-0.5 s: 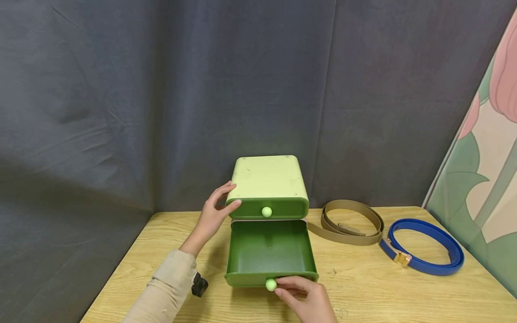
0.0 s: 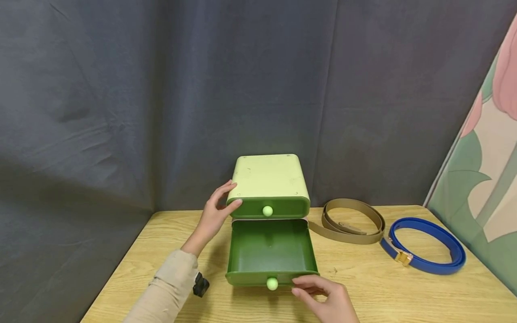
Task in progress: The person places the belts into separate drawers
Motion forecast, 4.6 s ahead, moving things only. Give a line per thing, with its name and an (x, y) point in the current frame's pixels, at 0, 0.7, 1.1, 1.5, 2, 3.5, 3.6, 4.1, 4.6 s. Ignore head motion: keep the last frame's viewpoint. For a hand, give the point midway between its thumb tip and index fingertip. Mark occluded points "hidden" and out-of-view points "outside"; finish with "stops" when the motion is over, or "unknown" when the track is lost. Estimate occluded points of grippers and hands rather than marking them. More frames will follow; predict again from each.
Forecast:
right hand: (298, 285) (338, 275) (361, 255) (376, 240) (395, 232) (399, 248) (399, 248) (403, 250) (410, 246)

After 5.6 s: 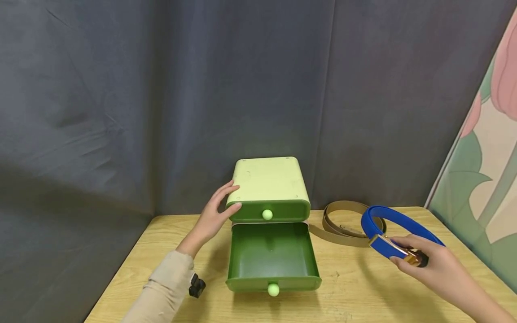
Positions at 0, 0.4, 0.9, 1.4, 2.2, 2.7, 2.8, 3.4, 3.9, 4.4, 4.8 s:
blue belt with gold buckle: (403, 236) (384, 237) (353, 242) (330, 250) (288, 253) (272, 254) (272, 253) (271, 248) stops
right hand: (396, 252) (383, 256) (358, 266) (339, 275) (301, 277) (285, 275) (284, 274) (282, 262) (278, 262) (282, 268) (282, 264)

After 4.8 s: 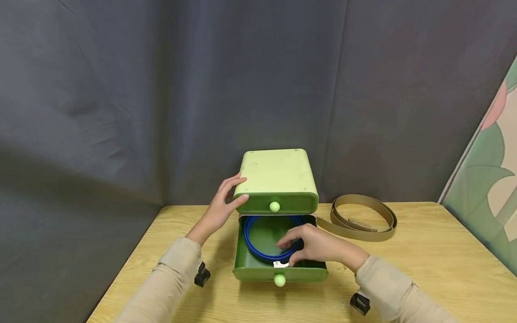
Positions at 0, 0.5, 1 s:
right hand: (288, 257) (291, 244) (301, 243)

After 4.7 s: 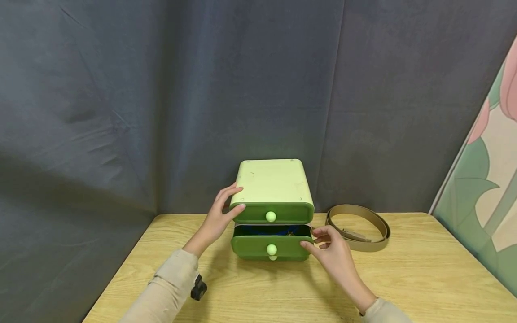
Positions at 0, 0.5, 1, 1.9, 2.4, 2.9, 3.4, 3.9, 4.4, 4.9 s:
green drawer with round knob: (271, 245) (273, 238) (273, 236) stops
left hand: (249, 196) (249, 196) (249, 194) (249, 194) (247, 195) (240, 210) (243, 221) stops
right hand: (313, 237) (312, 231) (312, 228) (310, 226) (310, 226) (314, 229) (312, 237) (299, 244) (288, 248) (282, 252)

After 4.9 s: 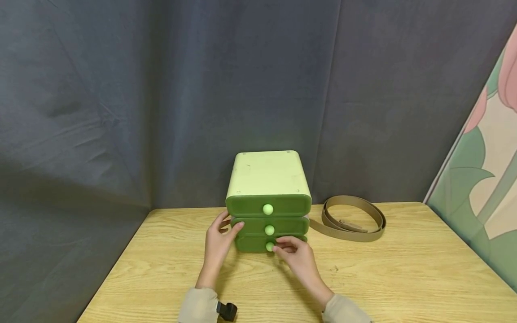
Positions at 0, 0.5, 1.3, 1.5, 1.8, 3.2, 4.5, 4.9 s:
green drawer with round knob: (270, 245) (270, 245) (269, 245) (269, 245) (269, 245) (269, 246) (271, 260) (271, 264)
right hand: (279, 246) (277, 246) (274, 246) (274, 246) (275, 247) (274, 248) (275, 278) (277, 289)

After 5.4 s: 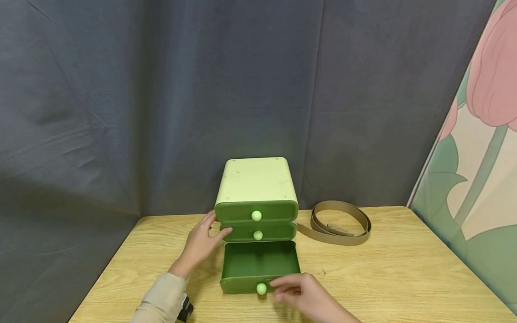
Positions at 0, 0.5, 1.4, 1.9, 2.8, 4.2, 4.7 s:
right hand: (277, 292) (310, 255) (341, 225) (336, 225) (334, 236) (348, 226) (357, 229)

